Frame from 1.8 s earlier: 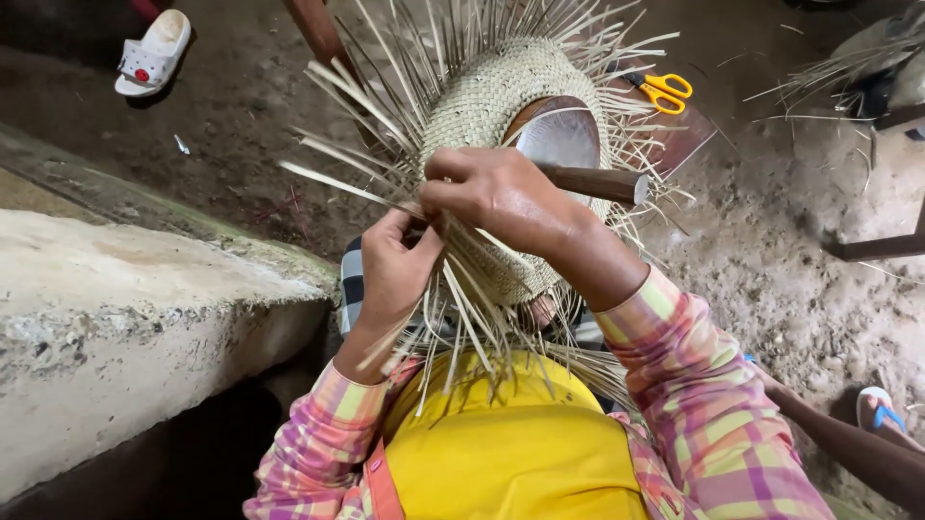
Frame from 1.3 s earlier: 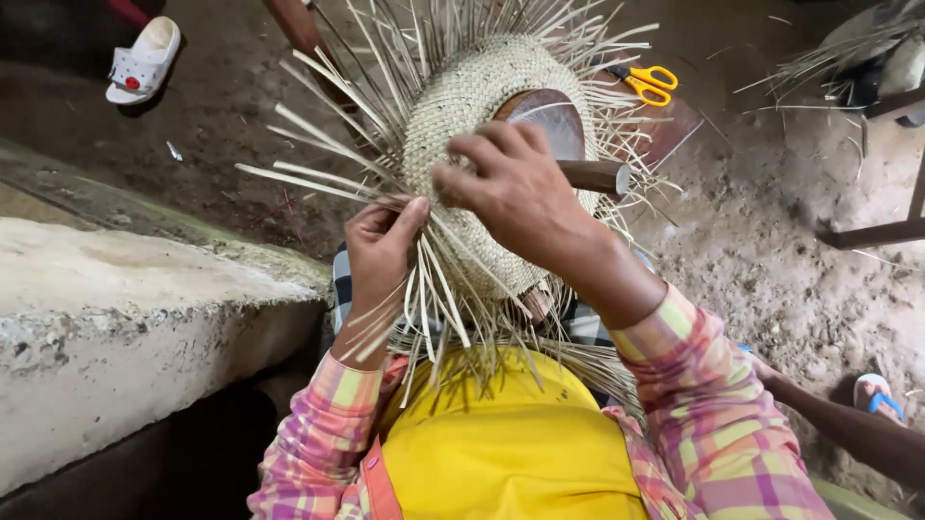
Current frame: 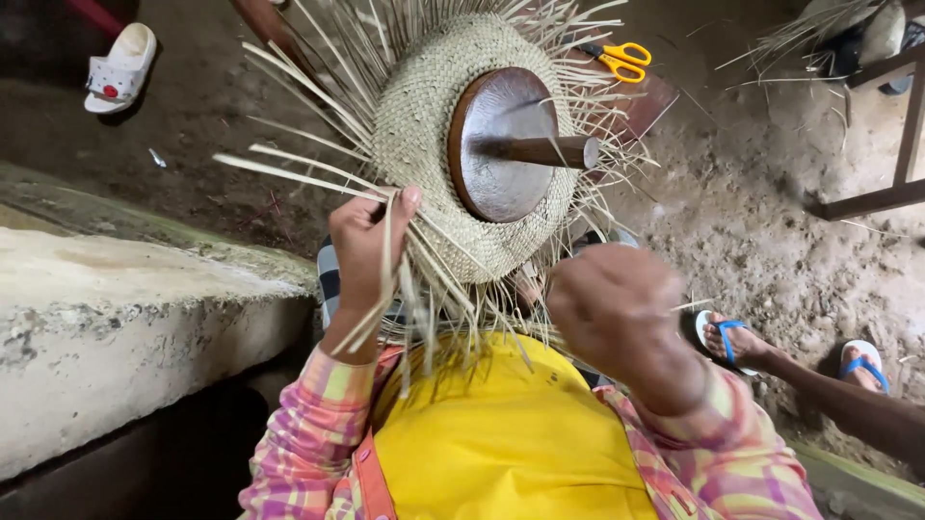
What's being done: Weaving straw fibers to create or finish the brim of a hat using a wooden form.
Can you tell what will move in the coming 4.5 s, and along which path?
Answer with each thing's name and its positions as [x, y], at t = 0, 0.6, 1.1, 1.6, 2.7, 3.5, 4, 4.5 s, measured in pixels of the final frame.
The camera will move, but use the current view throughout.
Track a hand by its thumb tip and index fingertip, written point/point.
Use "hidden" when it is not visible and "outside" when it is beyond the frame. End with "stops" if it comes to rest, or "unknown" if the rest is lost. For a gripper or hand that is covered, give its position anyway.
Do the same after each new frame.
unfinished woven straw hat: [471, 147] [473, 143] [473, 143] [473, 143] [463, 138] [465, 132] [476, 194] [476, 194]
bundle of straw fibers: [520, 326] [520, 326] [520, 326] [520, 326] [520, 326] [520, 326] [520, 326] [481, 385]
left hand: [412, 189]/[403, 241] [381, 231]/[360, 234] [242, 335]/[263, 353] [217, 397]/[183, 361] [408, 189]/[410, 205] [417, 182]/[413, 197] [340, 279]/[351, 276] [381, 434]/[385, 438]
right hand: [556, 298]/[562, 293] [569, 311]/[541, 291] [529, 353]/[514, 337] [536, 371]/[538, 371] [448, 179]/[442, 182] [452, 269]/[441, 264] [482, 361]/[480, 345] [534, 411]/[537, 404]

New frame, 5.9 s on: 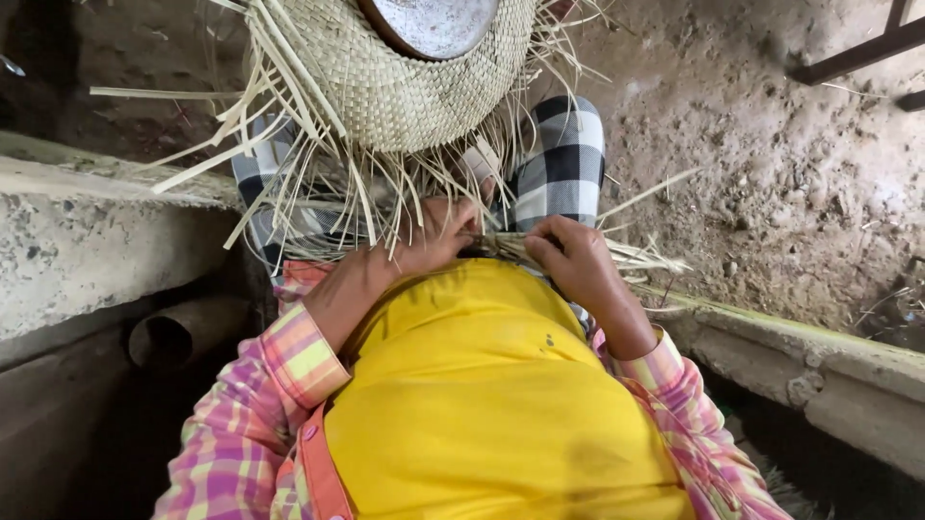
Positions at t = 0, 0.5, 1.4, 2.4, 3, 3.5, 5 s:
bundle of straw fibers: [499, 246] [495, 252] [467, 260] [454, 273] [447, 278] [412, 266] [116, 280]
left hand: [486, 242]/[480, 221] [490, 269]/[492, 233] [439, 274]/[449, 252] [448, 261]/[444, 257] [418, 299]/[410, 292] [220, 247]/[201, 271] [139, 338]/[173, 330]
right hand: [529, 244]/[528, 244] [517, 249]/[515, 246] [503, 257]/[492, 248] [495, 262]/[497, 254] [496, 281]/[496, 269] [488, 256]/[482, 251] [427, 305]/[403, 286]

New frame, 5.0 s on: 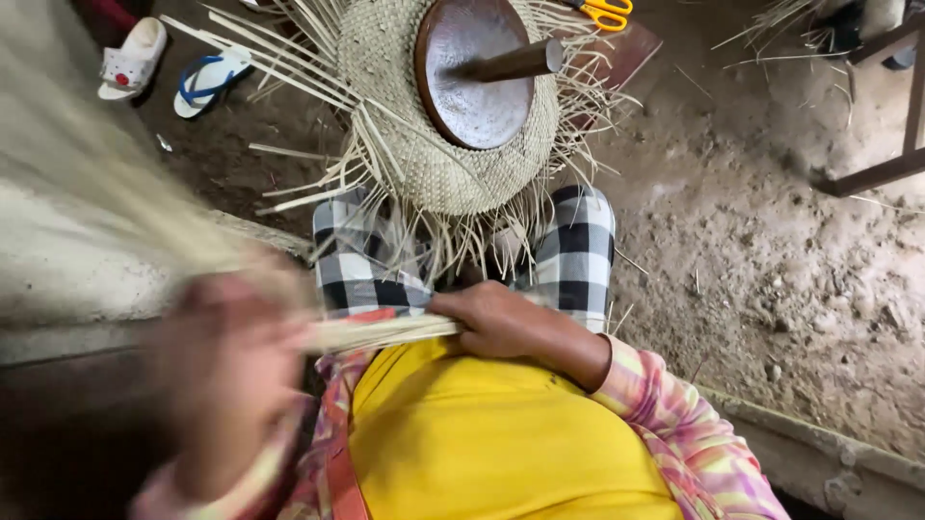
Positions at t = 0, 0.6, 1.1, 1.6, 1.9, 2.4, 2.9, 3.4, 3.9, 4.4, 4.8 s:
unfinished woven straw hat: [448, 94] [448, 94] [448, 94] [446, 90] [453, 98] [450, 96] [455, 92] [480, 112] [460, 108] [467, 112] [460, 100]
round wooden hat form with handle: [474, 72] [474, 72] [474, 72] [467, 73] [469, 73] [440, 60] [467, 74] [484, 96] [433, 57] stops
bundle of straw fibers: [238, 274] [144, 341] [277, 295] [240, 258] stops
left hand: [238, 322]/[261, 321] [179, 459]/[148, 481] [290, 330]/[294, 338] [323, 119]/[312, 113] [306, 121]/[312, 119] [374, 118]/[382, 151] [389, 134]/[404, 161] [401, 174]/[405, 176] [387, 154]/[394, 152] [404, 187]/[396, 175] [393, 166]/[391, 156]
right hand: [451, 341]/[432, 323] [464, 320]/[461, 314] [518, 341]/[492, 335] [501, 90]/[511, 52] [488, 103]/[500, 81] [446, 103]/[452, 61] [512, 110]/[525, 88] [527, 132]/[533, 107] [388, 150]/[381, 147] [417, 167]/[402, 158] [381, 142]/[368, 131]

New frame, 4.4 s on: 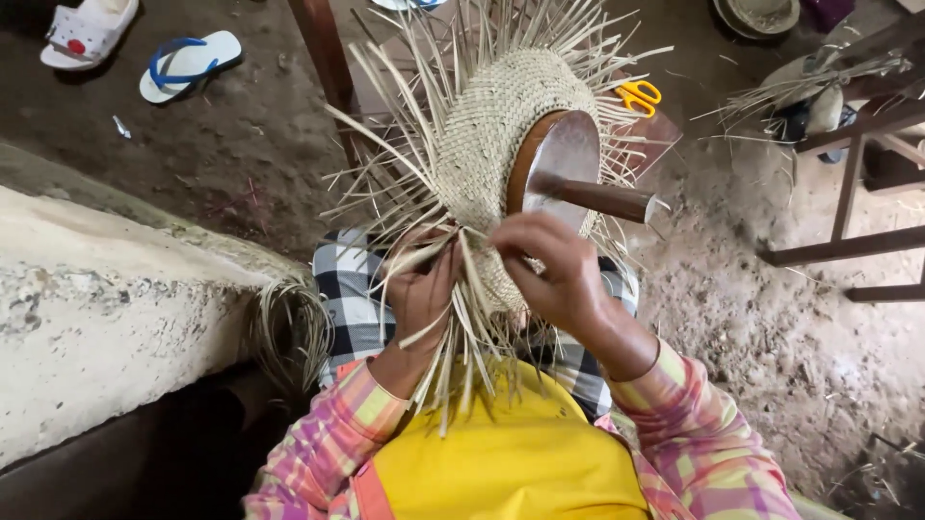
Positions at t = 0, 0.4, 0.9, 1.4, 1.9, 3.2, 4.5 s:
left hand: [456, 256]/[449, 242] [465, 245]/[468, 238] [424, 253]/[428, 230] [451, 231]/[448, 223] [467, 224]/[453, 221] [463, 230]/[451, 227] [425, 248]/[413, 255]
right hand: [493, 252]/[483, 245] [469, 230]/[461, 221] [481, 197]/[478, 187] [501, 180]/[566, 108] [504, 204]/[515, 172] [473, 211]/[486, 224] [399, 371]/[389, 357]

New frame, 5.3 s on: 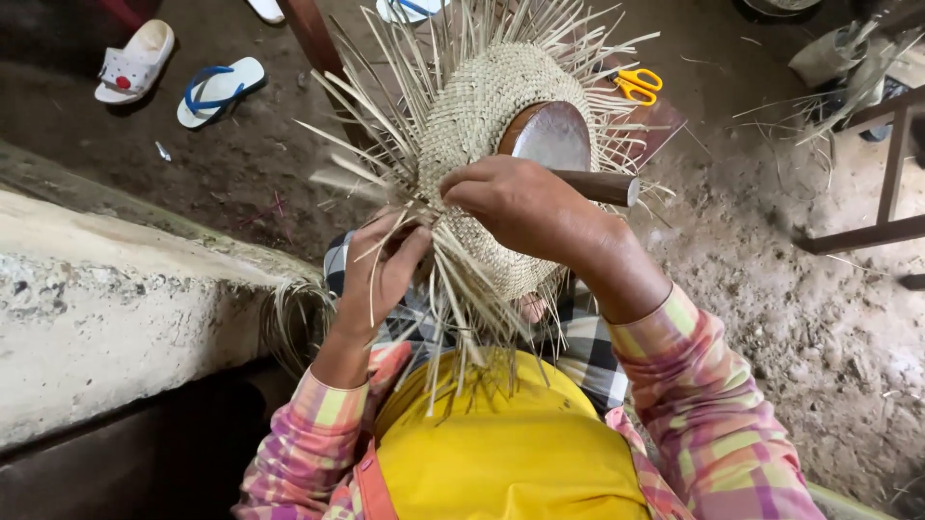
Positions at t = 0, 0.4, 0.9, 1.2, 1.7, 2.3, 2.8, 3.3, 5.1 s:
left hand: [434, 223]/[437, 242] [436, 215]/[436, 239] [462, 213]/[455, 215] [433, 233]/[427, 258] [425, 239]/[436, 248] [437, 226]/[436, 244] [433, 231]/[438, 248] [431, 234]/[440, 240] [434, 220]/[435, 242]
right hand: [458, 198]/[445, 203] [439, 219]/[447, 215] [444, 211]/[451, 207] [459, 222]/[432, 215] [422, 231]/[420, 226] [440, 242]/[439, 244] [441, 209]/[440, 216] [418, 222]/[434, 214] [827, 204]/[744, 242]

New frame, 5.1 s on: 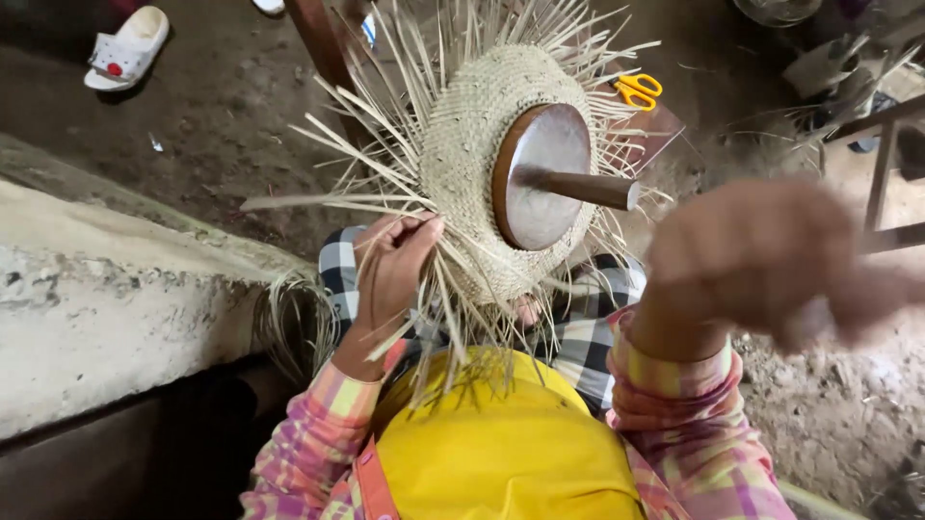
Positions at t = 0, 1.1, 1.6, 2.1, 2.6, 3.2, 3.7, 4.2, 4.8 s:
left hand: [439, 219]/[439, 241] [446, 216]/[448, 224] [451, 220]/[451, 238] [453, 205]/[446, 230] [453, 219]/[453, 233] [451, 221]/[448, 239] [453, 221]/[451, 228] [407, 216]/[410, 228] [436, 225]/[439, 245]
right hand: [835, 217]/[751, 252] [435, 211]/[435, 207] [446, 235]/[452, 232] [457, 187]/[454, 197] [414, 193]/[424, 205] [436, 231]/[441, 234] [468, 186]/[475, 189] [371, 338]/[366, 322] [434, 211]/[438, 205]

